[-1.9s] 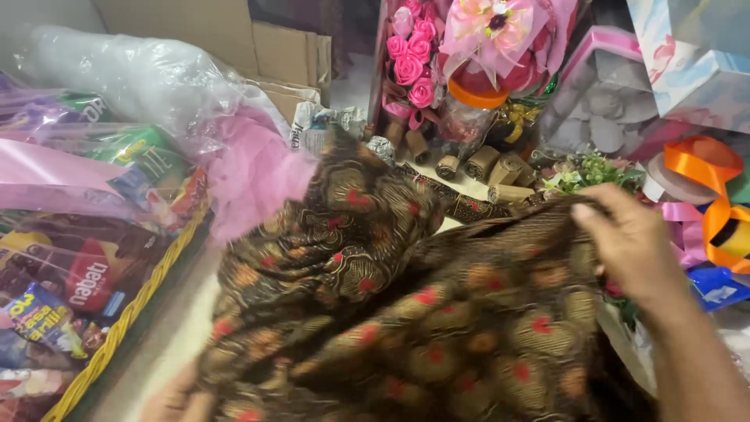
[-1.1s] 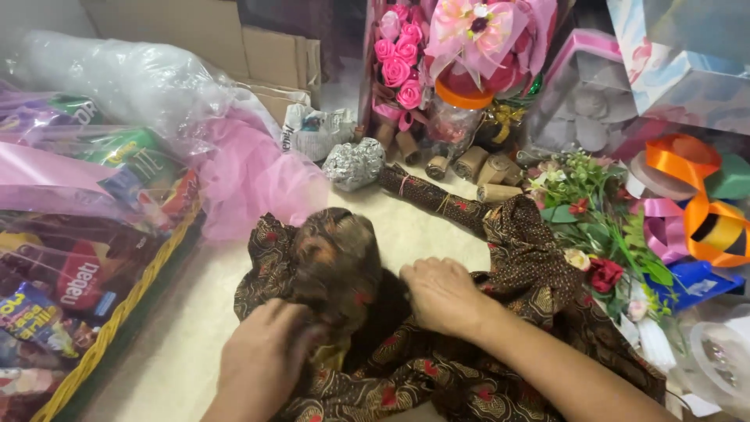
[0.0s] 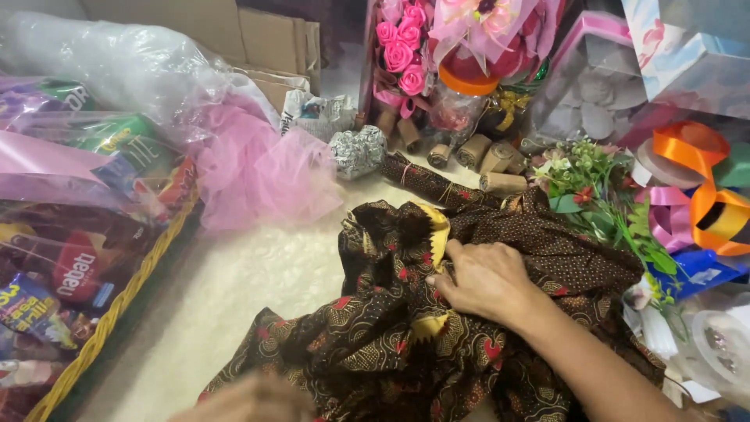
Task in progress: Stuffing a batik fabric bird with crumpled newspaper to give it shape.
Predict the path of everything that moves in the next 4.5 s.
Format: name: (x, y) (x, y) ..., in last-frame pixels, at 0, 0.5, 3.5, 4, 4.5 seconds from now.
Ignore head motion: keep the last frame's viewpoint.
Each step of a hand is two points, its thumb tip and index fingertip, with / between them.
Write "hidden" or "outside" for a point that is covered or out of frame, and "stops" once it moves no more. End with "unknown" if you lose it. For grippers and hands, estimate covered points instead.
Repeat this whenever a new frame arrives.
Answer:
brown batik fabric: (445, 322) (393, 283) (543, 297) (397, 253) (404, 271)
left hand: (305, 417)/(312, 379) (182, 323)/(189, 304) (430, 151)/(455, 123) (193, 110)/(217, 83) (367, 289)/(382, 211)
right hand: (435, 273)/(459, 262) (469, 240)/(470, 240) unknown

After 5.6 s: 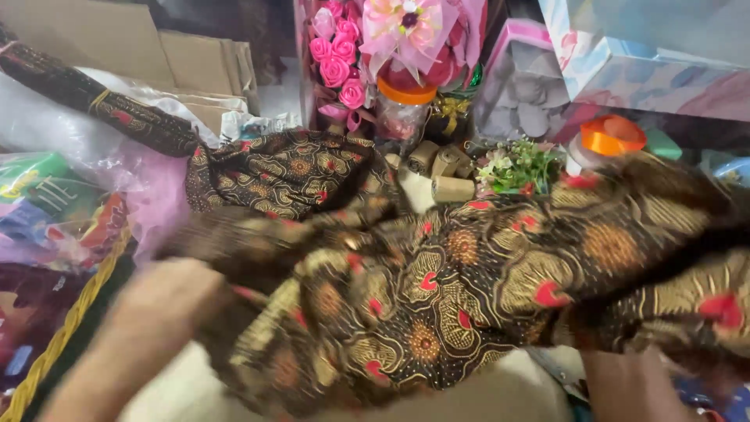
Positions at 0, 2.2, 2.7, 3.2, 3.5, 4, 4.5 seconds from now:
brown batik fabric: (398, 281) (301, 293) (310, 293) (308, 293) (326, 296) (319, 277) (322, 263)
blue-handled scissors: hidden hidden (589, 392) (589, 392) (589, 392) (589, 392) (567, 380)
right hand: (539, 291)/(534, 279) (401, 228)/(404, 228) (372, 421)/(364, 354) outside/(351, 377) outside/(348, 381) (529, 416)/(514, 414) (581, 419)/(572, 375)

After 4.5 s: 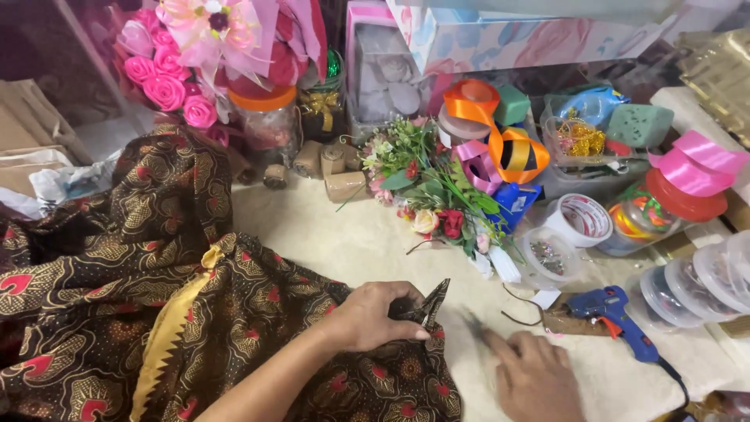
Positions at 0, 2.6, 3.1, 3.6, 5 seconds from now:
brown batik fabric: (199, 311) (123, 363) (157, 365) (188, 367) (187, 335)
crumpled newspaper wad: (70, 182) (70, 182) (70, 182) (110, 169) (269, 418)
blue-handled scissors: (484, 334) (542, 350) stops
left hand: (427, 333)/(416, 312) outside (39, 165)/(47, 151) (76, 185)/(73, 169) outside/(231, 411)

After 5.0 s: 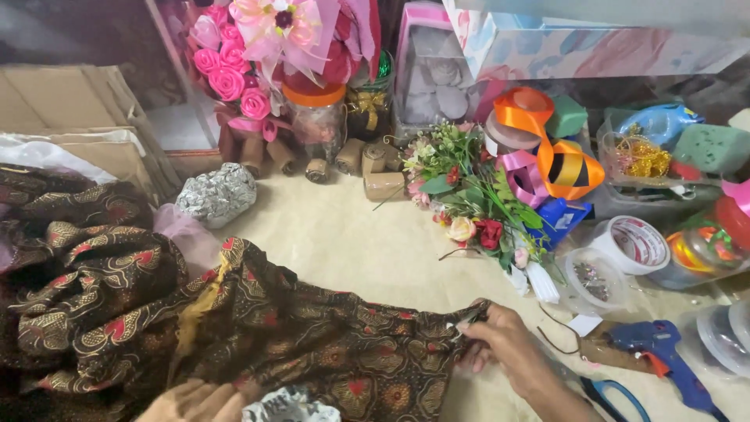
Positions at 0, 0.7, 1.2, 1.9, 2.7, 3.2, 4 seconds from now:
brown batik fabric: (223, 316) (177, 327) (199, 323) (211, 333) (217, 328) (218, 330) (199, 328)
crumpled newspaper wad: (291, 408) (374, 348) (380, 306) hidden hidden hidden (333, 327)
small newspaper scrap: (465, 324) (449, 327) (435, 330) (435, 330) (435, 330) (439, 318) (449, 316)
left hand: outside/(255, 395) (343, 339)/(352, 314) (352, 289)/(357, 287) outside/(420, 418) outside outside/(440, 399) (304, 330)/(289, 335)
right hand: (457, 327)/(461, 327) (435, 397)/(419, 379) (431, 399)/(436, 389) (406, 309)/(414, 305) (433, 291)/(438, 290) (452, 329)/(454, 325) (465, 320)/(465, 322)

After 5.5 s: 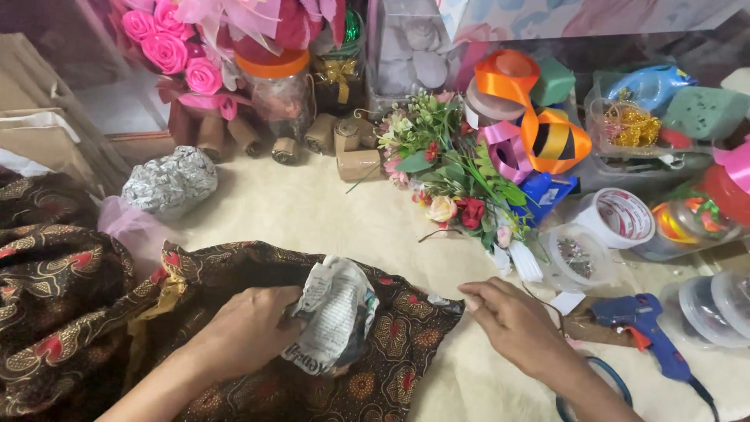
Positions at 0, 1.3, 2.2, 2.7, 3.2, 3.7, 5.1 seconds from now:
brown batik fabric: (176, 322) (189, 331) (226, 300) (223, 296) (228, 291) (231, 290) (228, 301)
crumpled newspaper wad: (334, 314) (317, 302) stops
small newspaper scrap: (439, 301) (439, 310) (456, 311) hidden hidden hidden hidden
left hand: (293, 322)/(283, 327) (439, 319)/(426, 293) (450, 319)/(429, 316) (447, 312)/(429, 300) (431, 305)/(430, 301) (436, 304)/(432, 306) (447, 314)/(432, 304)
right hand: (469, 303)/(460, 291) (463, 317)/(451, 310) (470, 305)/(463, 304) (468, 305)/(462, 306) (461, 323)/(450, 325) (462, 319)/(460, 317) (472, 321)/(468, 322)

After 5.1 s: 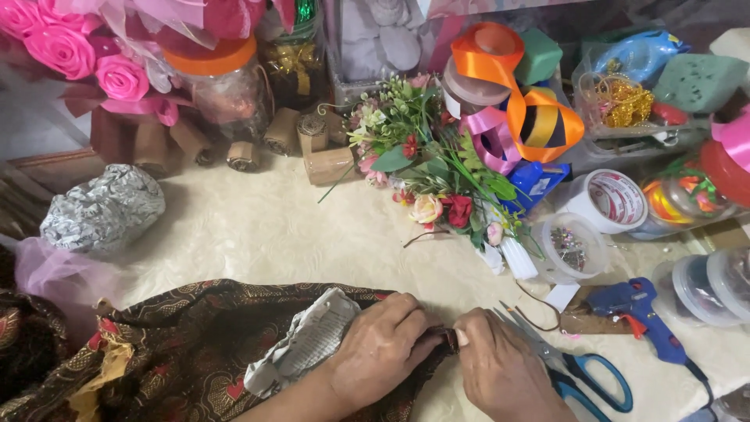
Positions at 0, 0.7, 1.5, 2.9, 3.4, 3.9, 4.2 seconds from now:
brown batik fabric: (187, 352) (191, 350) (171, 362) outside stops
small newspaper scrap: hidden (431, 315) (441, 330) (370, 384) (363, 370) (363, 368) (380, 355)
left hand: (440, 334)/(424, 324) (423, 327)/(415, 305) (440, 336)/(440, 318) (372, 408)/(361, 392) (348, 390)/(345, 373) (348, 384)/(345, 337) (364, 403)/(363, 341)
right hand: (467, 335)/(462, 336) (501, 296)/(496, 295) (458, 330)/(455, 330) (386, 365)/(389, 384) (370, 372)/(366, 369) (377, 367)/(373, 363) (384, 350)/(391, 350)

